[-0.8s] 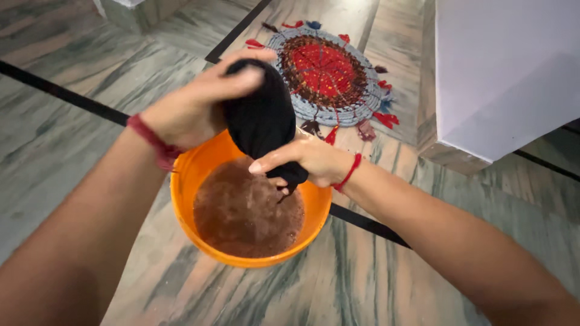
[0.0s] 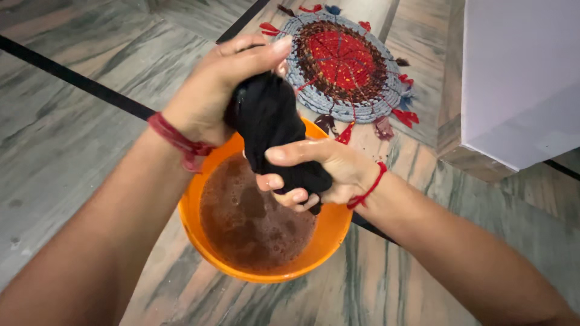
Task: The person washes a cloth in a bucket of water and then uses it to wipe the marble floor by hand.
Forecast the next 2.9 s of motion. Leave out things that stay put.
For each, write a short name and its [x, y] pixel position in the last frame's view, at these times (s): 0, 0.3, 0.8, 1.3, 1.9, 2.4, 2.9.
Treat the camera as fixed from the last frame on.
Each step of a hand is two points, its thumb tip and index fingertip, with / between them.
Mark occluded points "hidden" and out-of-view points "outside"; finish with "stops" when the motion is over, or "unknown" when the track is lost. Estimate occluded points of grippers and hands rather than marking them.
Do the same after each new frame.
black cloth: [272, 129] [272, 151] [284, 173] [255, 138] [331, 123] [402, 106] [452, 112]
orange plastic bucket: [263, 206] [263, 206] [263, 206] [263, 206] [263, 206] [281, 161] [331, 131]
left hand: [281, 51]/[278, 60] [294, 97]/[282, 94] [299, 121]/[294, 114] [252, 82]/[239, 86] [293, 255]/[278, 236] [297, 243]/[295, 218] [344, 192]/[332, 186]
right hand: [276, 152]/[258, 162] [253, 184]/[254, 178] [257, 175]/[267, 165] [255, 164]/[270, 127] [339, 165]/[351, 107] [397, 133]/[402, 97] [441, 136]/[447, 109]

